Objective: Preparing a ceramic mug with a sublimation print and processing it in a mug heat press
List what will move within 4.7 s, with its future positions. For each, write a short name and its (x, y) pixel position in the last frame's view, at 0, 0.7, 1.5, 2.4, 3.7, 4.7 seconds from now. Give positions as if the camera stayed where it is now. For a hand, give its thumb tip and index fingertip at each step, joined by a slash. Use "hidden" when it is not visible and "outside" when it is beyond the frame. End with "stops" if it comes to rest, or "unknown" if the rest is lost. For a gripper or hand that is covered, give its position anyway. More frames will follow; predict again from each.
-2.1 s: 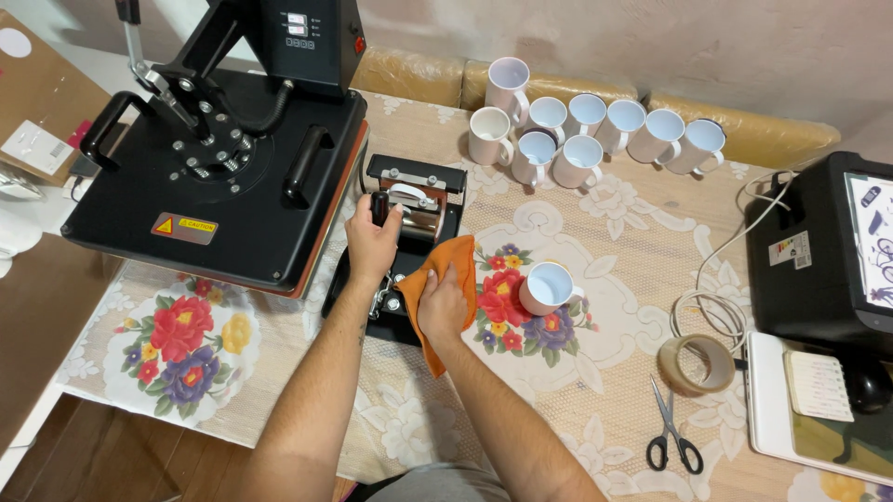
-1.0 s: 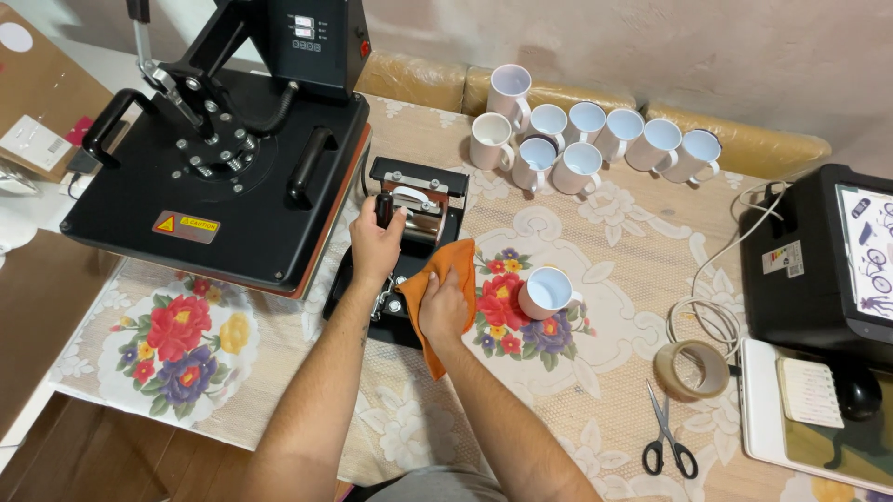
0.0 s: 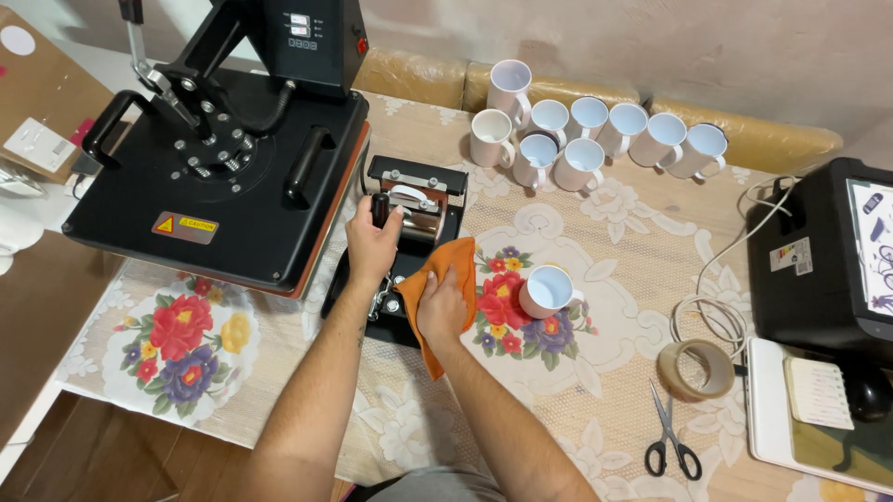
orange cloth: (444, 286) (443, 288) (444, 288) (443, 288) (427, 302) (532, 410)
black lever handle of the mug press: (381, 211) (380, 212) (380, 213) (384, 212) (373, 229) (373, 229)
left hand: (397, 208)/(388, 216) (397, 211)/(388, 218) (399, 211)/(388, 221) (405, 215)/(396, 215) (342, 336)/(344, 319) (484, 404)/(472, 405)
right hand: (433, 273)/(450, 268) (434, 274)/(451, 268) (434, 275)/(451, 270) (436, 275)/(454, 270) (390, 352)/(420, 306) (590, 432)/(583, 415)

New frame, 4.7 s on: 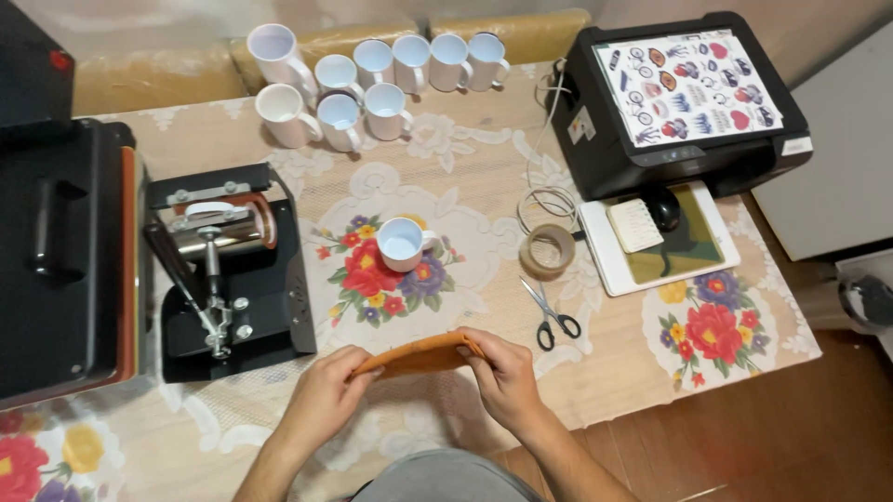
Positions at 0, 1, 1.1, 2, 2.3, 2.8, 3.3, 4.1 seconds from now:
orange cloth: (416, 356) (416, 355) (411, 359) (396, 350) (368, 342) stops
roll of brown packing tape: (547, 251) (551, 253) (564, 247) (571, 257) (523, 307) (498, 327) (521, 319) (391, 384)
left hand: (376, 372)/(365, 379) (403, 376)/(376, 411) (405, 378)/(375, 412) (398, 353)/(356, 326) (555, 383)/(484, 279) (538, 390)/(446, 294) (500, 370)/(468, 333) (328, 407)/(311, 388)
right hand: (467, 348)/(456, 337) (543, 274)/(545, 262) (568, 259)/(562, 261) (572, 302)/(597, 280) (530, 342)/(541, 337) (530, 368)/(535, 325) (514, 366)/(547, 349) (401, 450)/(423, 381)

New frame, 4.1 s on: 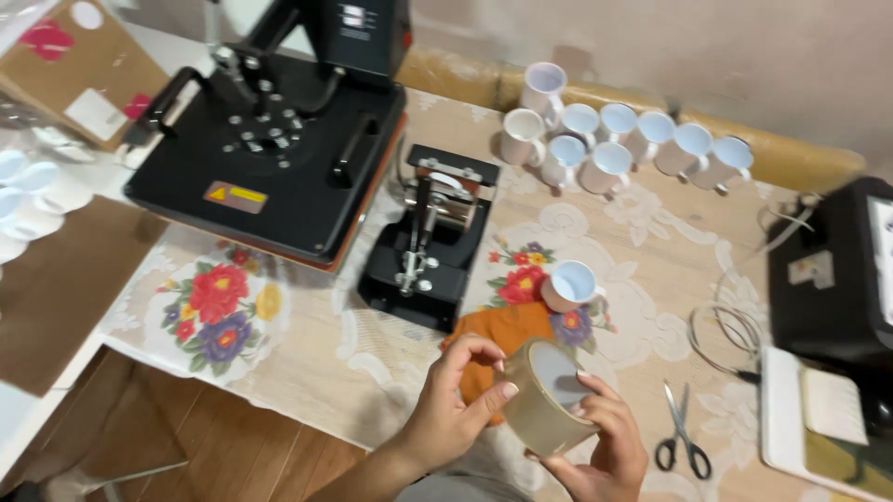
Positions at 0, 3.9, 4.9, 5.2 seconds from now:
left hand: (512, 383)/(501, 358) (7, 10)/(12, 4) (426, 336)/(430, 340) (477, 367)/(480, 365)
right hand: (526, 459)/(578, 412) (151, 267)/(157, 265) (515, 443)/(530, 424) (701, 404)/(721, 400)

